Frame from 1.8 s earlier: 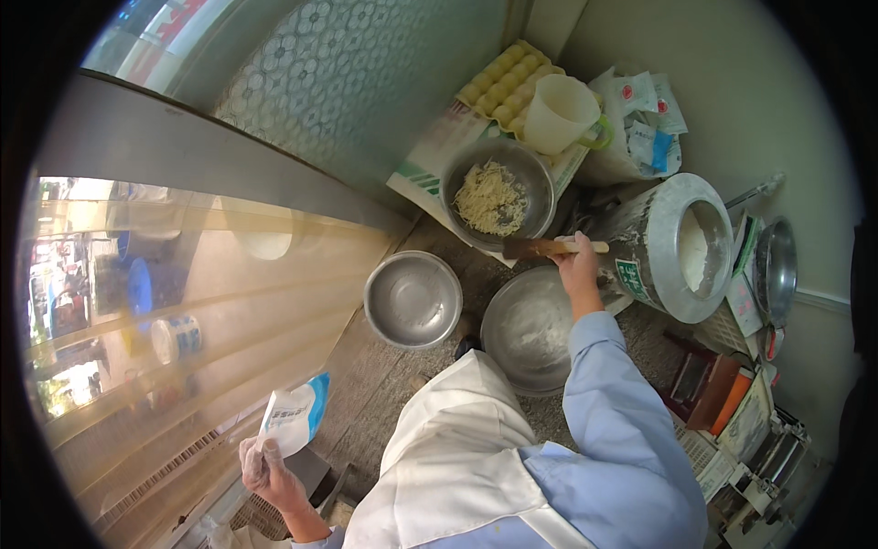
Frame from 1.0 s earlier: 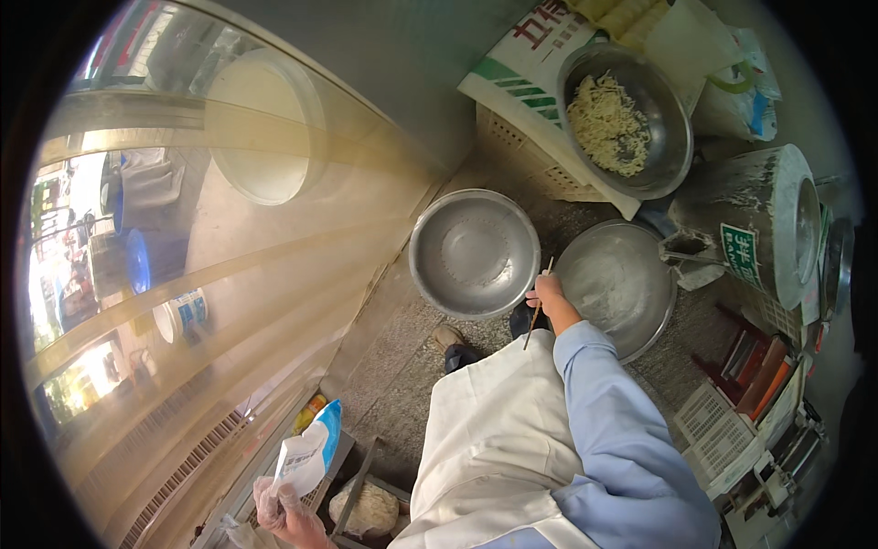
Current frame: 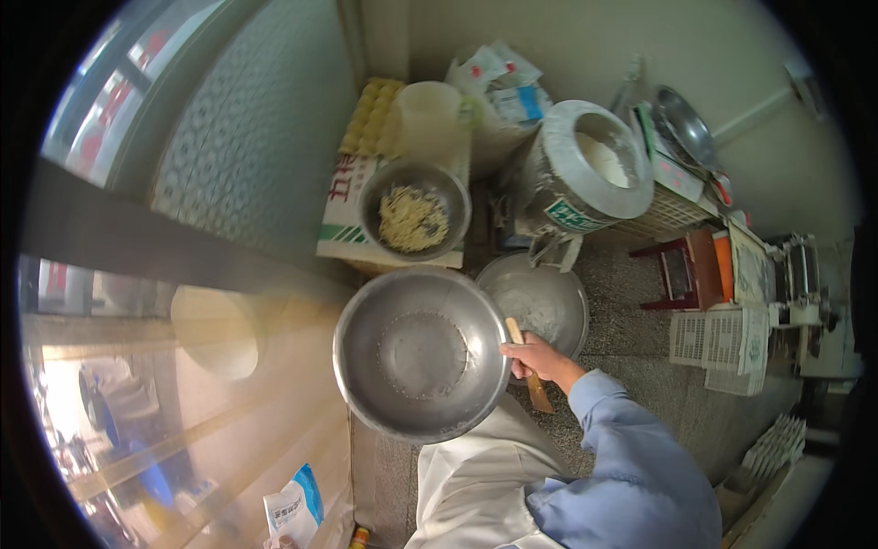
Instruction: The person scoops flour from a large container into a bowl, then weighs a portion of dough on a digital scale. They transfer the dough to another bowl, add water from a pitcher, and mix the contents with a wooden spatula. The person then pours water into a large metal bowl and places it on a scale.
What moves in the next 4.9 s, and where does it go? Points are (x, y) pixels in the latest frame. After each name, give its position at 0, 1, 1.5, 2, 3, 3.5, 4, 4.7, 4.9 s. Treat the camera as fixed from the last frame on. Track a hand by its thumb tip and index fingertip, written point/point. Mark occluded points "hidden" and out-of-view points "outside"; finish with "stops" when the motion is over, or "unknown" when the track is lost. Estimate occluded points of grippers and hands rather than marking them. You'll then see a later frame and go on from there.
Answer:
wooden spatula: (528, 366) (631, 210) (652, 179) (640, 185) stops
shiny steel basin: (423, 354) (620, 140) stops
white and blue plastic packet: (294, 508) (290, 447) (296, 436) (323, 431) (320, 482) (324, 499) (349, 534) (352, 530) (347, 526)
plastic pitcher with green handle: (431, 119) (431, 119) (431, 119) (431, 119) (429, 119) (396, 258) (395, 352) (401, 343) (385, 349)
left hand: (283, 538)/(288, 539) (273, 499)/(269, 484) (278, 488)/(272, 469) (300, 470)/(311, 485) (308, 517)/(322, 525) (318, 530)/(320, 531) outside outside outside
right hand: (502, 347)/(507, 354) (639, 191)/(631, 196) (682, 194)/(662, 187) (648, 221)/(635, 227) (459, 112)/(463, 118) (429, 235)/(431, 237) (406, 354)/(412, 347) (401, 362)/(407, 358) (403, 358)/(413, 351)

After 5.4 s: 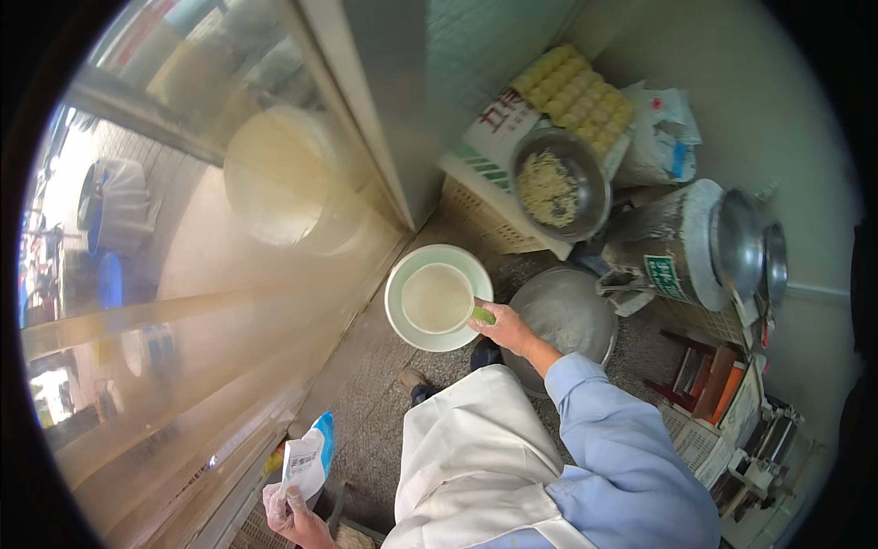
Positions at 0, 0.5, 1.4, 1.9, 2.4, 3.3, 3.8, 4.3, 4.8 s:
white and blue plastic packet: (309, 460) (295, 427) (330, 469) (336, 468) (343, 463) (356, 452) (366, 452) (391, 418) (460, 416)
plastic pitcher with green handle: (439, 298) (542, 231) (617, 191) (616, 189) (626, 193) (632, 140) (614, 102) (611, 96) (611, 96)
left hand: (291, 490)/(298, 494) (275, 464)/(271, 462) (312, 506)/(320, 504) (319, 503)/(323, 501) (325, 498)/(327, 498) (338, 486)/(338, 491) (347, 486)/(352, 494) (368, 461)/(366, 466) (450, 485)/(437, 480)
right hand: (469, 324)/(470, 304) (565, 276)/(564, 261) (619, 182)/(632, 180) (613, 173)/(630, 172) (610, 195)/(625, 189) (654, 147)/(656, 161) (630, 121)/(622, 125) (627, 149)/(621, 154) (480, 434)/(460, 391)

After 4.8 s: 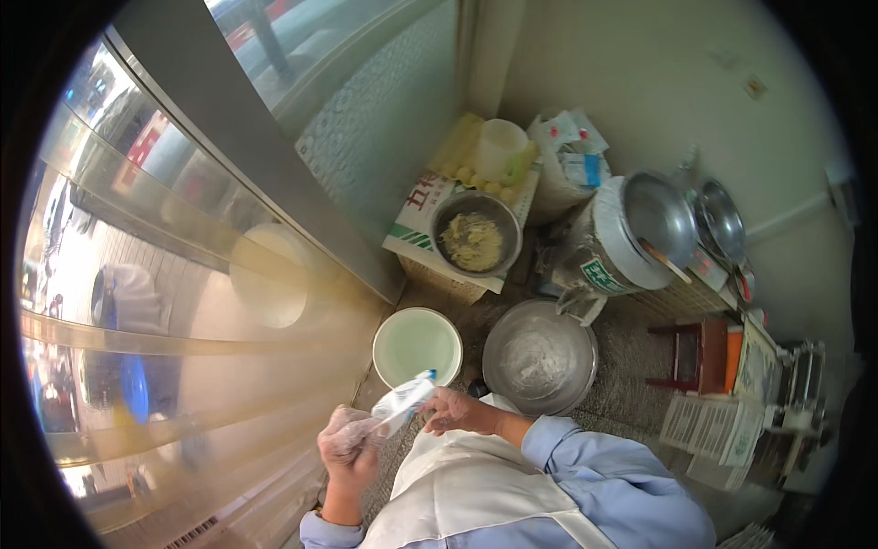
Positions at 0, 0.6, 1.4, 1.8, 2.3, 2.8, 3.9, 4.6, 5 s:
white and blue plastic packet: (405, 401) (572, 469) (733, 439) (769, 356) (774, 262) (763, 217) (760, 201) (765, 193) (765, 192)
left hand: (385, 428)/(378, 428) (569, 492)/(564, 488) (736, 431)/(732, 425) (745, 353)/(742, 351) (722, 320)/(716, 322) (649, 392)/(646, 404) (634, 410)/(634, 415) stops
right hand: (433, 422)/(420, 398) (555, 479)/(544, 456) (729, 451)/(728, 433) (768, 369)/(764, 360) (776, 277)/(772, 273) (769, 226)/(766, 231) (769, 199)/(769, 205) (773, 191)/(774, 198) (774, 190)/(775, 198)

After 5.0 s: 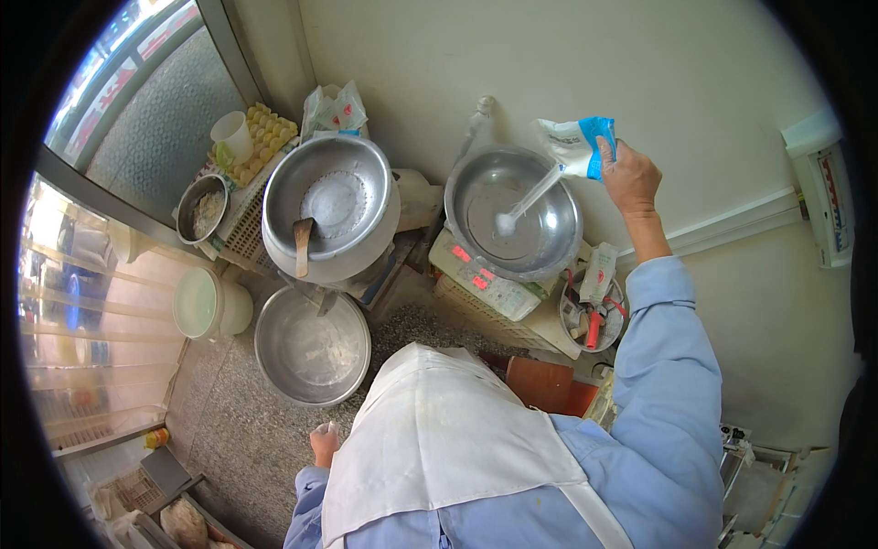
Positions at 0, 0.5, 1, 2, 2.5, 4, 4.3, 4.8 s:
white and blue plastic packet: (578, 147) (571, 145) (573, 146) (569, 150) (571, 148) (557, 171) (553, 179) (554, 181)
right hand: (600, 140)/(614, 161) (592, 139)/(608, 155) (591, 139)/(607, 156) (589, 144)/(603, 159) (592, 142)/(608, 159) (577, 162)/(595, 178) (575, 174)/(589, 188) unknown

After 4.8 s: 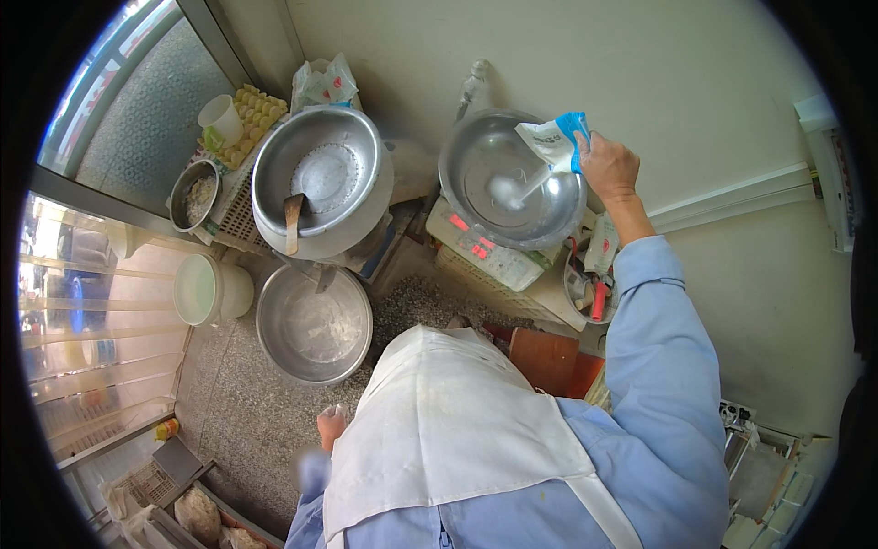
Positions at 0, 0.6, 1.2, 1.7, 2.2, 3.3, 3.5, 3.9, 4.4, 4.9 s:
white and blue plastic packet: (554, 144) (555, 146) (580, 151) (570, 197) (616, 240) (580, 278) stops
left hand: (340, 405)/(344, 416) (340, 406)/(344, 415) (338, 403)/(341, 412) (312, 400)/(313, 408) (322, 382)/(319, 394) (336, 378)/(333, 390) (337, 384)/(329, 396) (321, 391)/(322, 398) (303, 395)/(306, 398) (332, 387)/(334, 391)

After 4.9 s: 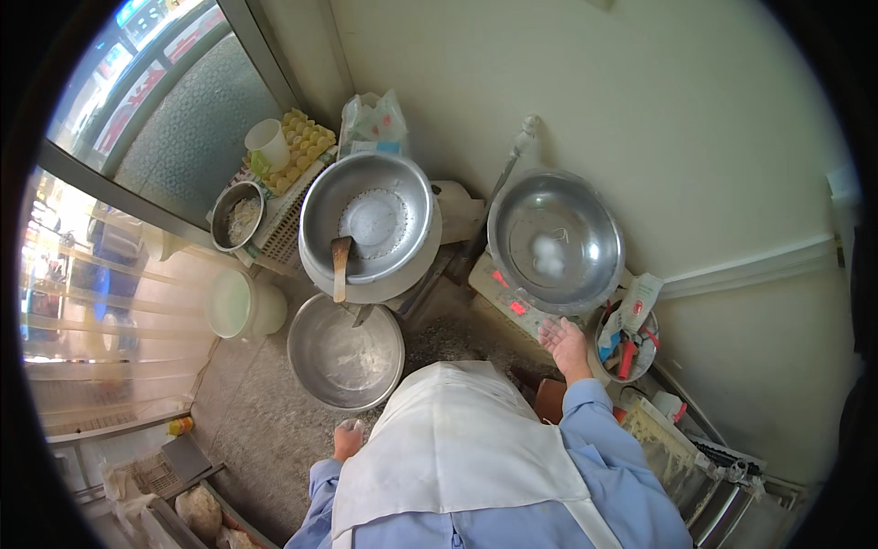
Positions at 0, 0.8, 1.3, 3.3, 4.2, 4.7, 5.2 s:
steel bowl of dough scraps: (237, 215) (237, 215) (237, 215) (222, 198) (514, 229) (560, 262) (564, 261)
wide steel basin: (556, 242) (556, 242) (556, 242) (583, 231) (667, 357) (671, 390) (677, 351)
left hand: (362, 423)/(363, 426) (373, 426)/(373, 428) (365, 416)/(368, 420) (223, 246)/(222, 242) (468, 266)/(471, 263) (525, 285)/(526, 282) (479, 280)/(480, 289)
right hand: (566, 320)/(556, 321) (508, 329)/(505, 330) (565, 316)/(552, 316) (603, 303)/(598, 298) (658, 445)/(662, 431) (651, 475)/(657, 463) (673, 438)/(675, 426)

